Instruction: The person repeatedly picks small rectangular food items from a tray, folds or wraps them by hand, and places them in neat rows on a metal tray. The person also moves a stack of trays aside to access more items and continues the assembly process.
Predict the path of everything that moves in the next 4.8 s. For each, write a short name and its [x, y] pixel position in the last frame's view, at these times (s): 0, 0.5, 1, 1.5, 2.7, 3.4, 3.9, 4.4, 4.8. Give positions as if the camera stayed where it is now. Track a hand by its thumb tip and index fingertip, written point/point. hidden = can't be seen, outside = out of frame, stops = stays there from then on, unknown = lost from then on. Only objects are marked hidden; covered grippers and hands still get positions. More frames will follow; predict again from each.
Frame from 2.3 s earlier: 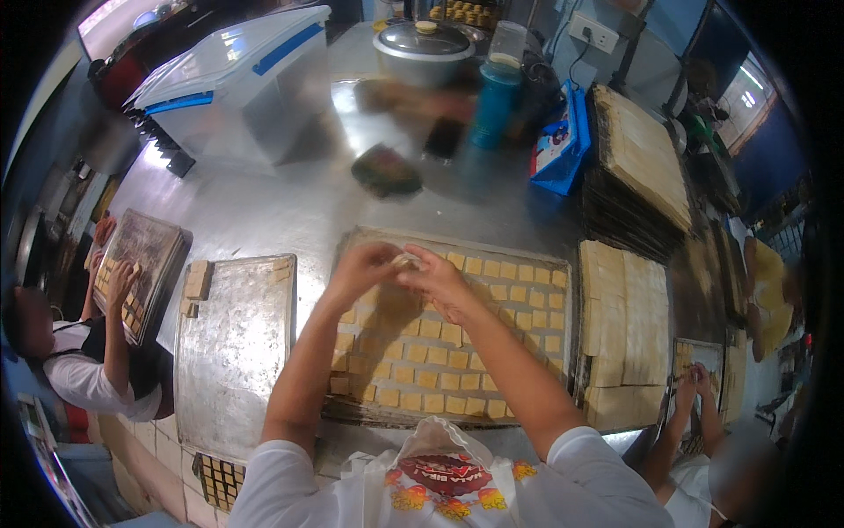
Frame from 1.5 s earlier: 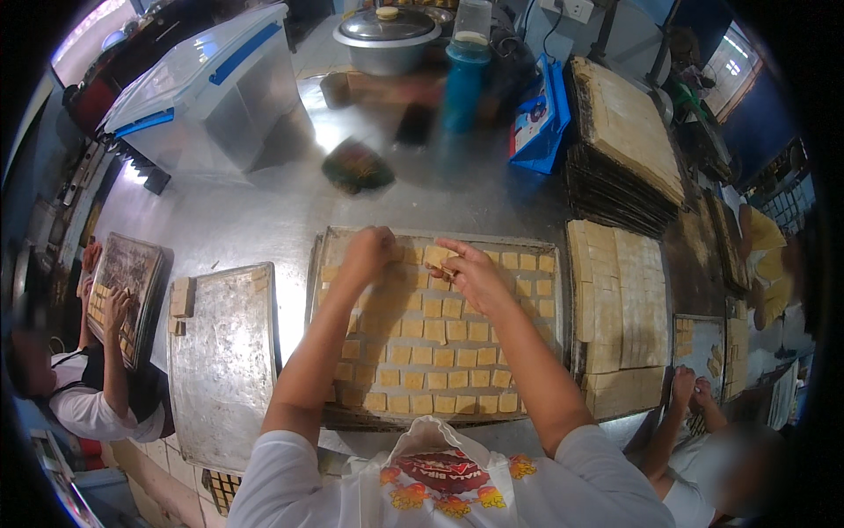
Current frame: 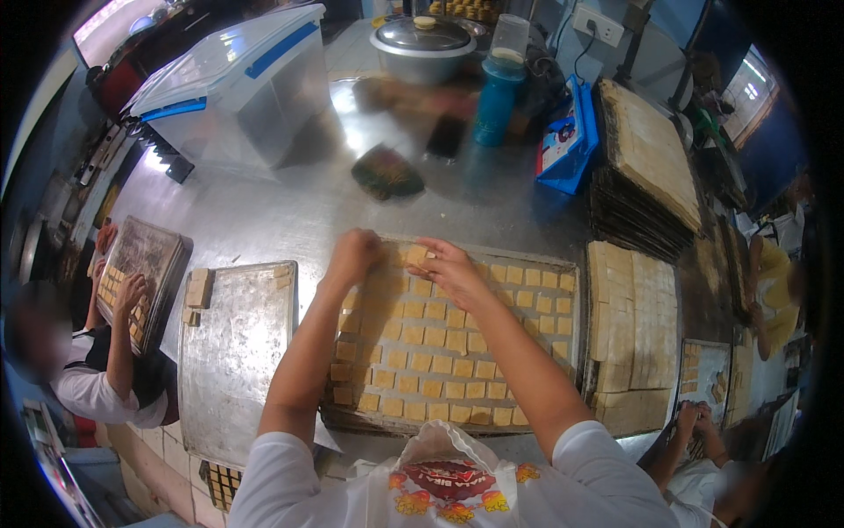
metal tray with rows of dough squares: [455, 337] [455, 337] [454, 333] [450, 333] [453, 329] [466, 333] [428, 330] [329, 416] [261, 525]
small stack of dough squares: [418, 255] [422, 258] [550, 334] [593, 396] [560, 377] [557, 375] [556, 373] [537, 390] [345, 508]
left hand: [376, 251]/[374, 245] [363, 242]/[362, 237] [369, 244]/[368, 237] [341, 236]/[340, 234] [311, 320]/[307, 321] [323, 322]/[318, 306] [308, 375]/[304, 339] [284, 477]/[255, 440] outside
right hand: [422, 260]/[418, 243] [407, 267]/[409, 241] [537, 338]/[546, 310] [595, 396]/[594, 384] [550, 376]/[548, 368] [548, 368]/[545, 363] [555, 371]/[559, 362] [545, 380]/[546, 365] [356, 494]/[344, 481]

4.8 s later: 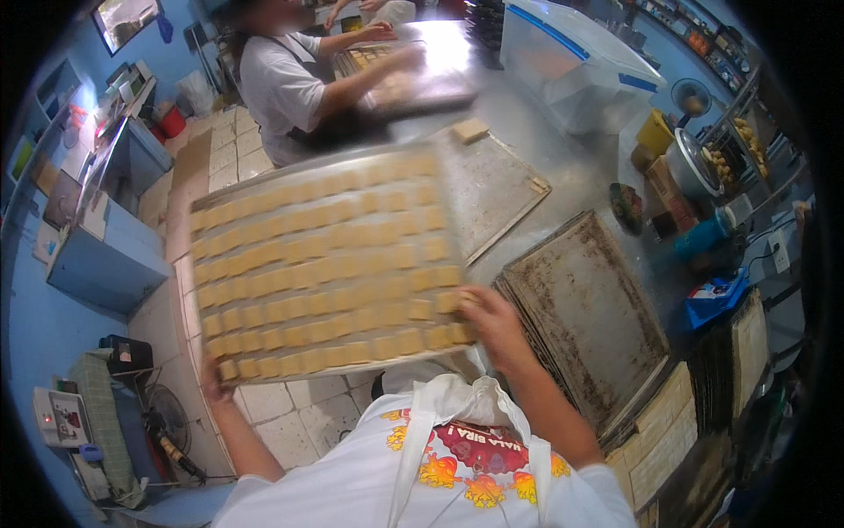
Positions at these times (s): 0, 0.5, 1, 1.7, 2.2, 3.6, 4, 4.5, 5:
metal tray with rows of dough squares: [330, 264] [295, 313] [332, 272] [345, 238] stops
mostly empty metal tray: [481, 191] [481, 191] [481, 191] [448, 192] [475, 189] [550, 286] stops
tray of scored dough sheets: [657, 436] [657, 436] [657, 436] [657, 436] [657, 436] [657, 436] [636, 430] [627, 432] [631, 408]
small stack of dough squares: [464, 301] [387, 318] [437, 331] [518, 349] [599, 417] [610, 371] stops
block of cut dough pieces: [470, 129] [470, 129] [470, 129] [470, 129] [480, 125] [653, 333] stops
left hand: [214, 354]/[219, 335] [219, 388]/[225, 380] [264, 318]/[264, 310] [336, 214]/[323, 207] [385, 235]/[393, 230] [614, 369]/[617, 360] [585, 405]/[604, 384] [609, 401]/[603, 399] [613, 361]/[617, 361]
right hand: [463, 309]/[458, 296] [388, 326]/[385, 323] [434, 306]/[437, 303] [507, 353]/[507, 345] [586, 418]/[588, 412] [621, 506]/[627, 509] [627, 497]/[622, 497] [616, 494]/[606, 491] [608, 490]/[604, 479]

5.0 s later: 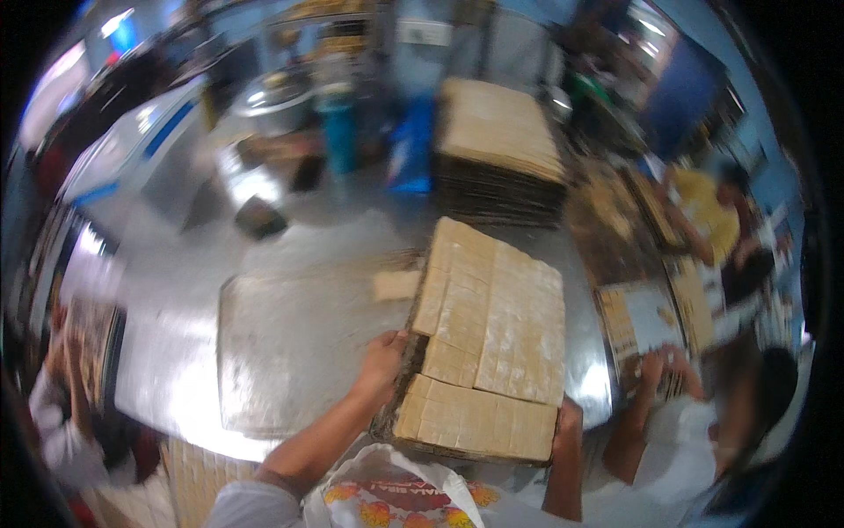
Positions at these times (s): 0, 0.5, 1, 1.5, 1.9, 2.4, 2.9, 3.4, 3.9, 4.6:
mostly empty metal tray: [314, 350] [314, 350] [314, 350] [314, 350] [314, 350] [341, 336] [337, 318] stops
tray of scored dough sheets: [481, 341] [292, 342] [203, 358] [197, 352] [169, 346] stops
stack of empty baking trays: [316, 354] [316, 354] [316, 354] [316, 354] [316, 354] [339, 344] [338, 325] stops
small stack of dough squares: [415, 371] [415, 371] [415, 371] [415, 371] [415, 371] [415, 371] [415, 371] [457, 300] [444, 310] [432, 316]
left hand: [412, 350]/[417, 340] [203, 395]/[216, 391] [151, 386]/[160, 393] [125, 366]/[126, 366] [215, 410]/[214, 399] [234, 392]/[231, 383] [246, 371]/[239, 354] [455, 365]/[460, 350] [450, 359]/[452, 333] [383, 334]/[376, 307]
right hand: [561, 389]/[547, 385] [428, 339]/[419, 337] [269, 344]/[267, 350] [218, 395]/[219, 389] [458, 312]/[458, 302] [461, 363]/[463, 351] [435, 339]/[441, 323] [465, 304]/[473, 293] [458, 311]/[461, 302] [444, 320]/[446, 312]

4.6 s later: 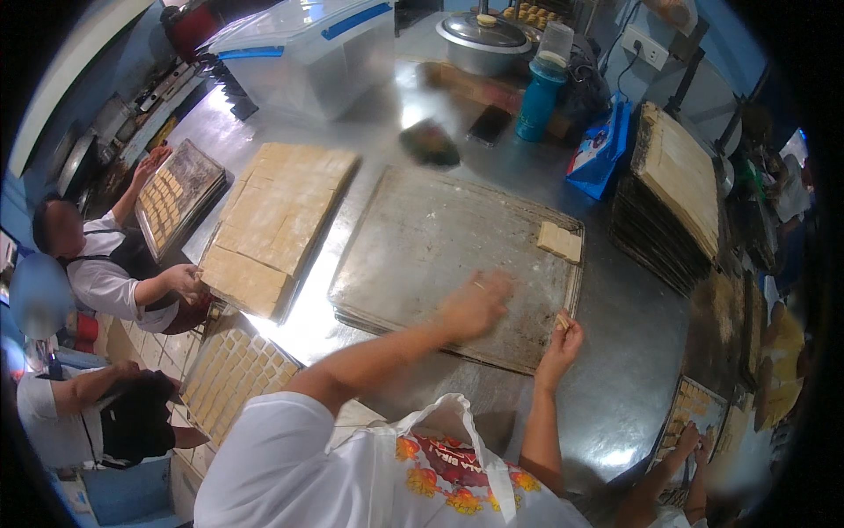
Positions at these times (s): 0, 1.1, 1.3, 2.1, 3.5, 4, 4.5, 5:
small stack of dough squares: [563, 319] [571, 326] [574, 326] [568, 328] [568, 331] [566, 329] [564, 330] [569, 343]
left hand: [503, 309]/[508, 281] [415, 222]/[403, 191] [380, 193]/[357, 173] [367, 188]/[351, 166] [423, 303]/[430, 271] [409, 252]/[404, 225] [373, 214]/[367, 193] [354, 260]/[360, 235]
right hand: [561, 325]/[566, 318] [564, 331]/[568, 325] [562, 330]/[564, 325] [566, 334]/[569, 328] [571, 327]/[575, 322] [575, 324]/[578, 318] [568, 330]/[575, 325] [570, 349]/[574, 342]

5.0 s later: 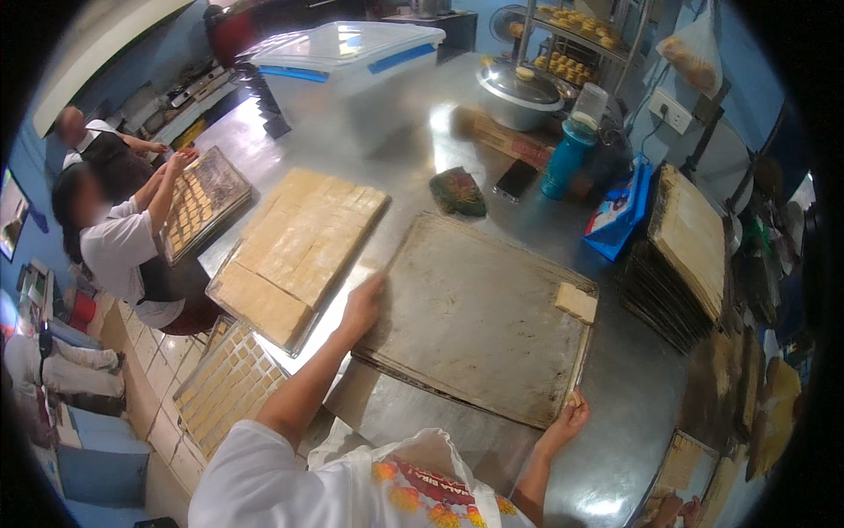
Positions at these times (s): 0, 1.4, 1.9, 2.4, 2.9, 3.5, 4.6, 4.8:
stack of empty baking trays: [472, 323] [475, 323] [475, 323] [475, 323] [484, 319] [485, 327] [493, 332] [493, 332]
small stack of dough squares: [574, 399] [580, 405] [579, 405] [583, 401] [580, 406] [577, 407] [589, 361] [590, 369]
left hand: [372, 298]/[380, 275] [358, 280]/[361, 261] [346, 300]/[347, 286] [367, 311]/[367, 298] [370, 317]/[370, 304] [373, 321]/[374, 309] [390, 290]/[387, 293] [396, 291]/[390, 297]
right hand: [572, 403]/[576, 397] [576, 405]/[581, 400] [579, 406]/[585, 403] [583, 401]/[587, 397] [577, 409]/[583, 402] [576, 411]/[578, 407] [590, 360]/[593, 359] [587, 369]/[589, 366]

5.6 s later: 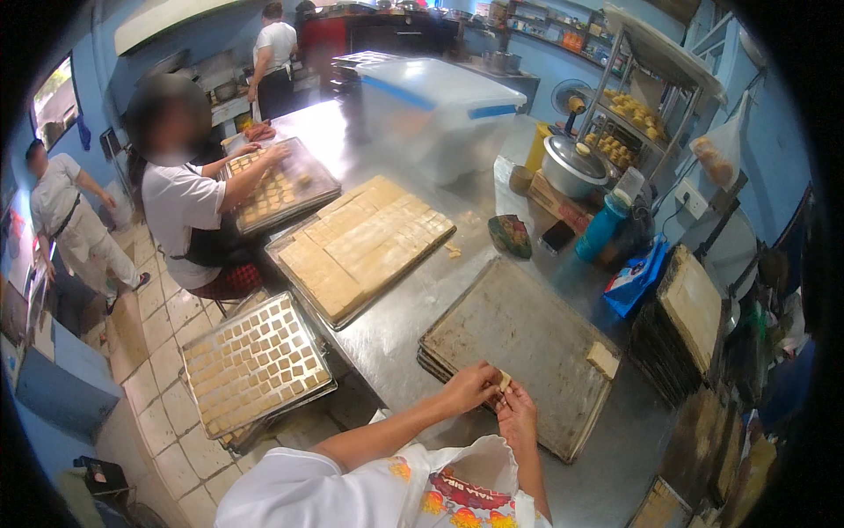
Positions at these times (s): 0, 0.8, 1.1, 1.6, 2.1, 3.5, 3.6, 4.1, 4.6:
small stack of dough squares: [504, 381] [463, 361] [457, 353] [453, 355] hidden hidden hidden [447, 353] [447, 353]
block of cut dough pieces: [603, 359] [603, 359] [603, 359] [603, 359] [604, 355] [537, 334] stops
strip of cut dough pieces: hidden hidden hidden hidden hidden [480, 358] [479, 359] [511, 389] [507, 392]
left hand: [496, 389]/[497, 379] [428, 343]/[434, 333] [427, 344]/[436, 332] [418, 347]/[430, 338] [447, 365]/[455, 357] [487, 358]/[479, 340] [488, 358]/[479, 340] [509, 387]/[508, 372] [498, 383]/[495, 371]
right hand: [501, 393]/[504, 384] [466, 357]/[463, 351] [451, 363]/[456, 349] [455, 365]/[461, 349] [593, 370]/[605, 350] [537, 328]/[545, 315] [527, 340]/[537, 324] [511, 391]/[511, 379] [502, 395]/[504, 378]

